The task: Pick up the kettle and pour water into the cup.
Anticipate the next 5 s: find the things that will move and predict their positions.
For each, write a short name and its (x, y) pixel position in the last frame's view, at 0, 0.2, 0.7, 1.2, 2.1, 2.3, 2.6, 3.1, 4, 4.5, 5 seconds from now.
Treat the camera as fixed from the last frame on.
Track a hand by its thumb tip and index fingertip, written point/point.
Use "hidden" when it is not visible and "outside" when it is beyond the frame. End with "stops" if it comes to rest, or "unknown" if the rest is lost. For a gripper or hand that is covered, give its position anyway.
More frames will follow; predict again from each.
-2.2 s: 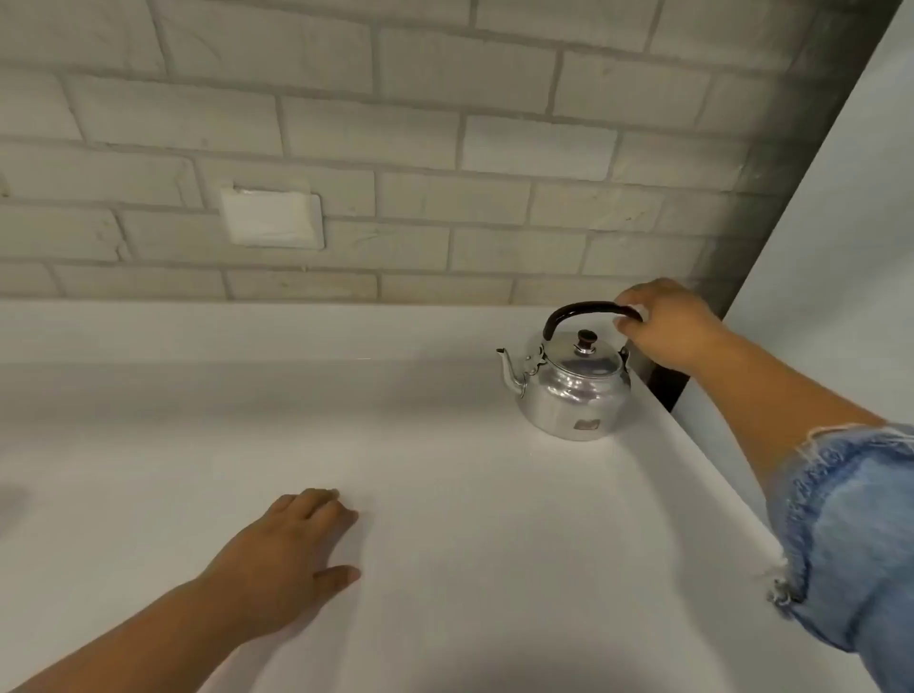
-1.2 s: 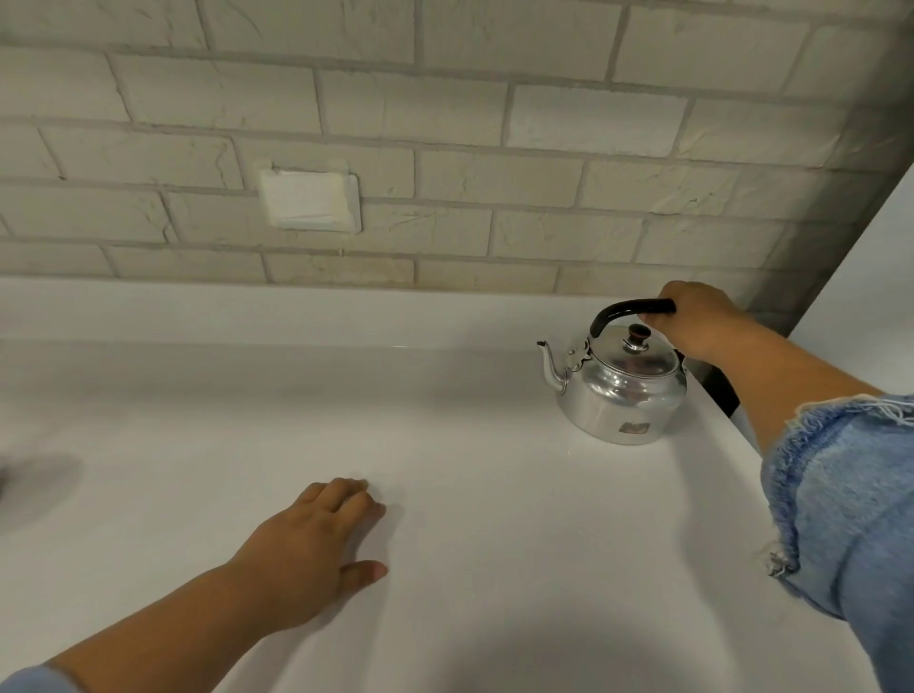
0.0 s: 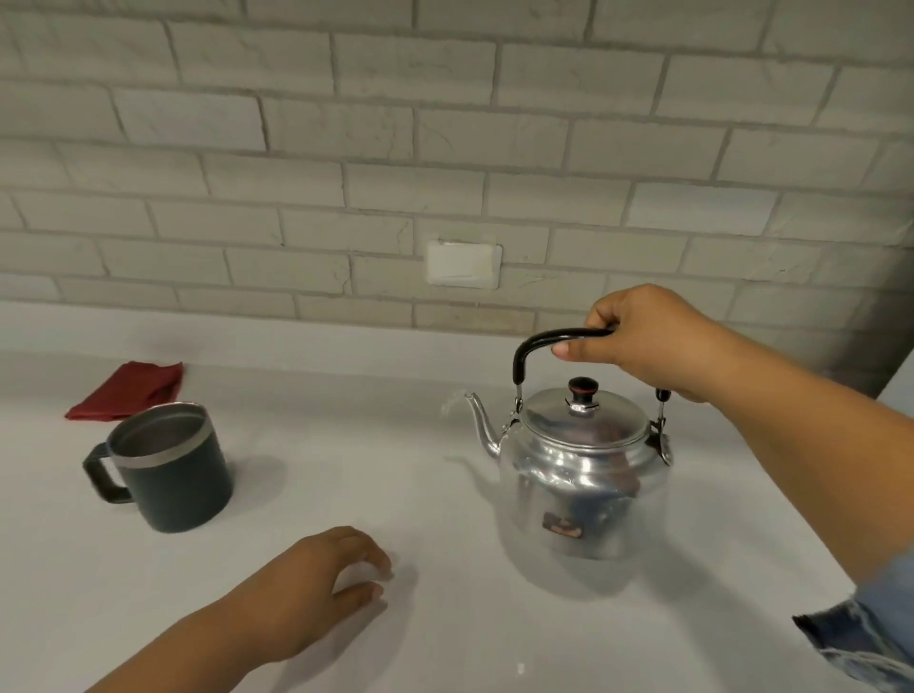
silver kettle with black handle: (581, 472) (526, 490) (320, 510) (194, 520) (153, 474) (146, 474) (123, 474) (133, 470) (142, 464) stops
left hand: (388, 585)/(397, 569) (310, 557)/(322, 543) (76, 438)/(88, 426) (86, 444)/(112, 421) (98, 453)/(114, 437) stops
right hand: (548, 348)/(591, 355) (480, 370)/(528, 367) (331, 368)/(392, 376) (200, 377)/(287, 372) (156, 350)/(234, 348) (149, 351)/(228, 346) (133, 350)/(211, 344) (144, 350)/(214, 340) (154, 344)/(218, 334) (152, 339)/(213, 327) (151, 341)/(212, 327)

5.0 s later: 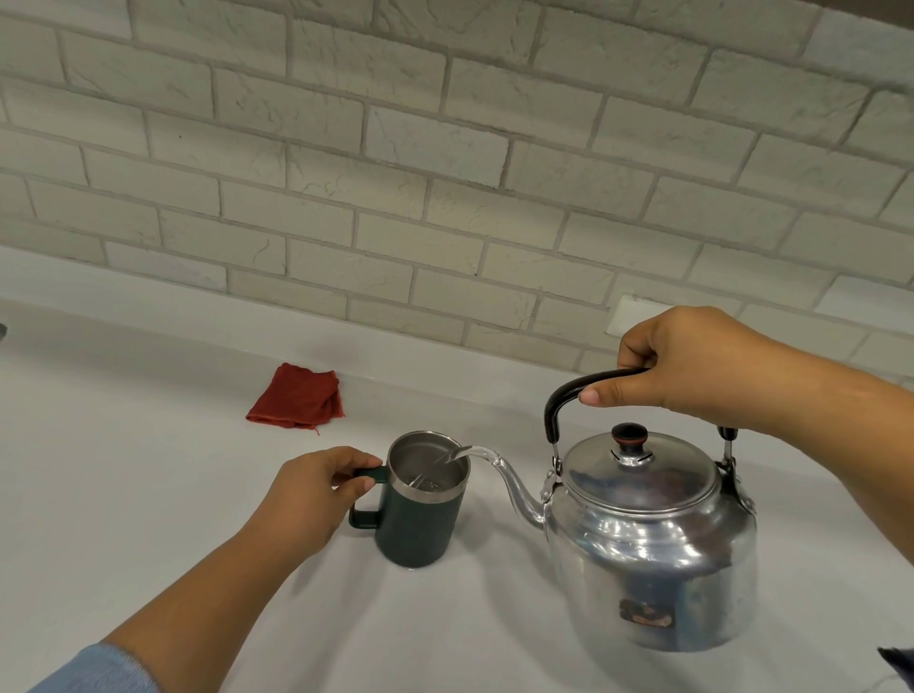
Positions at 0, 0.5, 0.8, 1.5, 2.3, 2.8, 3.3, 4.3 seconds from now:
silver kettle with black handle: (648, 540) (651, 542) (648, 542) (648, 540) (654, 542) (656, 545) (658, 544) (604, 555)
right hand: (575, 399)/(638, 395) (570, 403)/(634, 396) (568, 406)/(634, 399) (561, 405)/(617, 406) (563, 410)/(612, 411) (562, 413)/(611, 415) (560, 413)/(609, 415) (583, 412)/(640, 429)

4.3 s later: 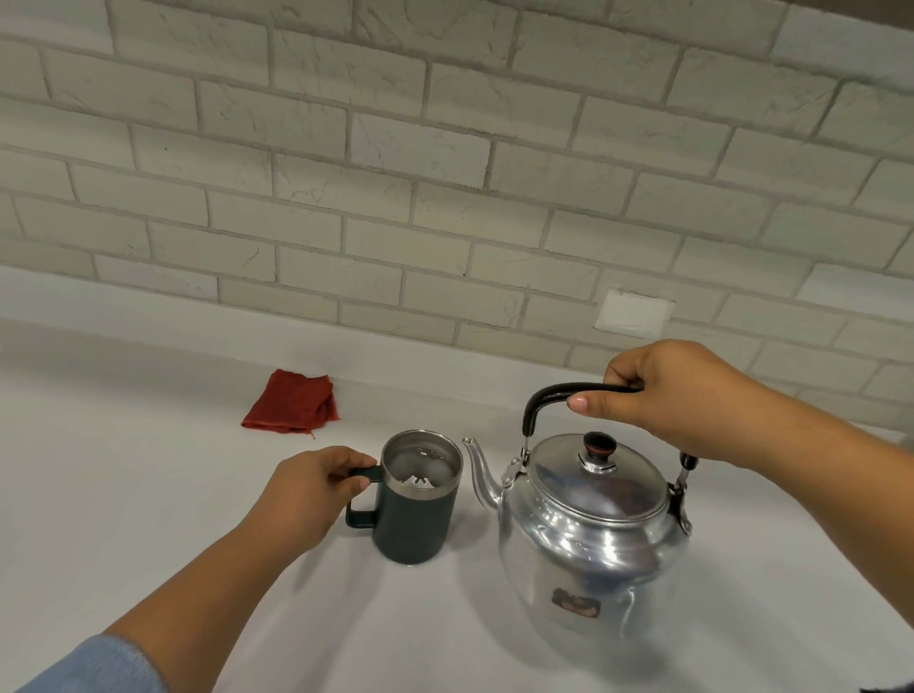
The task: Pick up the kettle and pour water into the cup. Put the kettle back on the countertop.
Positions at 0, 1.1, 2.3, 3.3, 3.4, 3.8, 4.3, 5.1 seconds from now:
silver kettle with black handle: (591, 540) outside outside (912, 507) (903, 506) (892, 496) (872, 484) (874, 480)
left hand: (362, 480)/(373, 463) (660, 561)/(678, 565) (777, 574)/(742, 544) (784, 577)/(750, 536) (785, 576)/(751, 536) (785, 576)/(752, 537) (786, 576)/(753, 536) (786, 572)/(742, 541)
right hand: (566, 404)/(622, 418) outside outside outside outside (873, 515)/outside (867, 498)/(905, 467) (886, 515)/(905, 463)

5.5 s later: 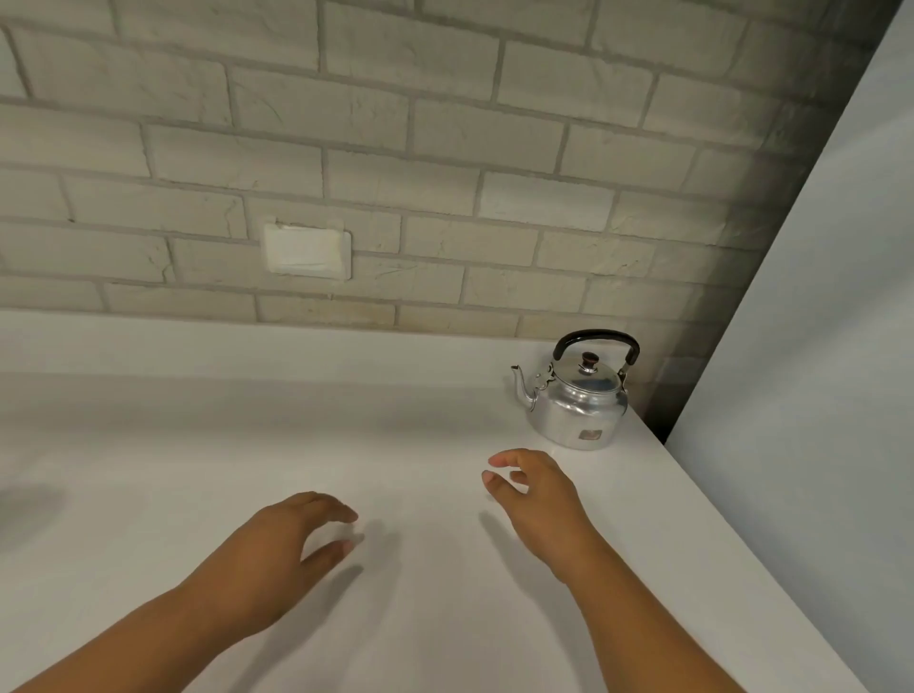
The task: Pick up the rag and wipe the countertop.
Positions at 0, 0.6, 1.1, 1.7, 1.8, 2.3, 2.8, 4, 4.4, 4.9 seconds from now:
red rag: hidden outside outside outside outside outside outside (630, 491) (573, 476) (423, 456)
left hand: (354, 537)/(367, 514) outside outside outside outside outside outside (180, 581)/(199, 569) (173, 581)/(193, 555) (182, 595)/(195, 546)
right hand: (486, 474)/(487, 460) (190, 486)/(190, 507) outside outside outside outside outside (628, 424)/(630, 420) (553, 489)/(582, 450) (438, 464)/(419, 429)

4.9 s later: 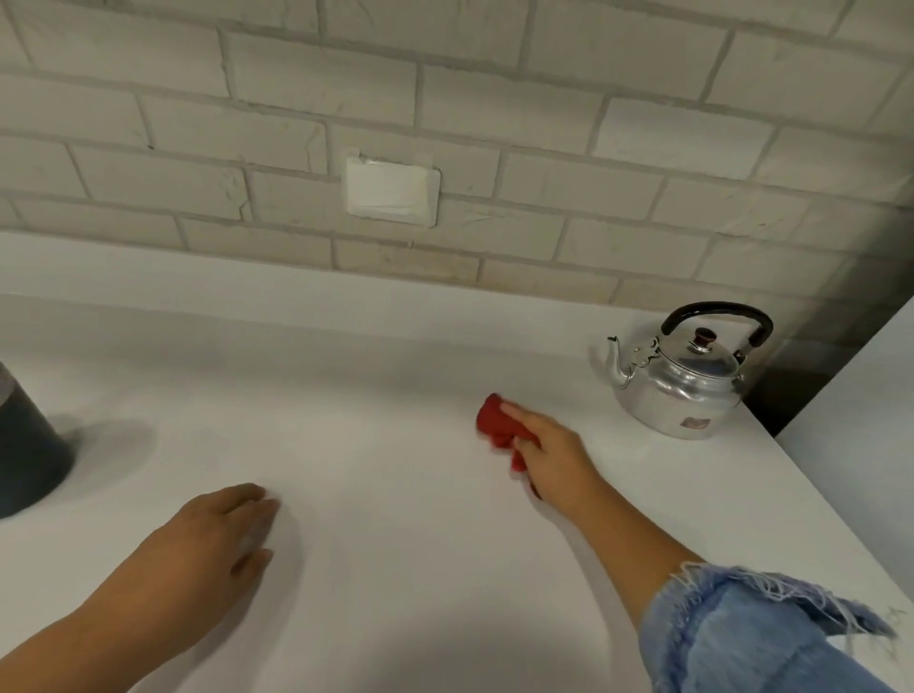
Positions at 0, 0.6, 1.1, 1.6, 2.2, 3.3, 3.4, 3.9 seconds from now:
red rag: (504, 429) (413, 444) (531, 398) (432, 368) (275, 487) (424, 493) (521, 470) (372, 529)
left hand: (267, 552)/(277, 502) (272, 529)/(296, 478) (269, 530)/(291, 475) (268, 532)/(290, 475) (139, 551)/(160, 489) (129, 565)/(150, 497) stops
right hand: (522, 440)/(504, 400) (415, 474)/(408, 424) (536, 377)/(528, 341) (424, 386)/(431, 353) (309, 486)/(252, 452) (451, 472)/(404, 449) (535, 454)/(503, 426) (362, 569)/(360, 507)

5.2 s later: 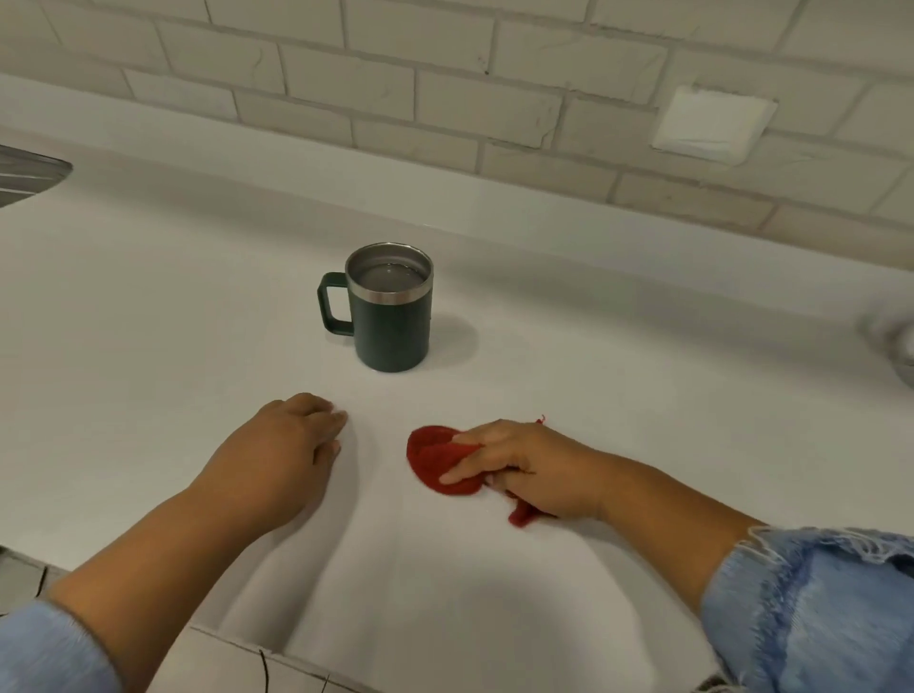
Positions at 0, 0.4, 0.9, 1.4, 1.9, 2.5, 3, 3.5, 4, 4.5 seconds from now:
red rag: (451, 462) (656, 458) (518, 465) (532, 417) (571, 528) (424, 441) (337, 420) (540, 450) (315, 493) (309, 368)
left hand: (334, 435)/(348, 407) (332, 436)/(350, 408) (327, 430)/(353, 408) (333, 425)/(364, 400) (322, 428)/(360, 392) (258, 430)/(287, 392) (201, 451)/(226, 400) (202, 453)/(226, 401) (219, 433)/(230, 395) (329, 418)/(357, 380)
right hand: (485, 474)/(436, 472) (663, 482)/(635, 452) (530, 491)/(501, 452) (528, 451)/(509, 411) (581, 499)/(558, 467) (445, 420)/(444, 372) (339, 451)/(318, 410) (528, 476)/(532, 431) (343, 448)/(379, 383) (490, 479)/(503, 436)

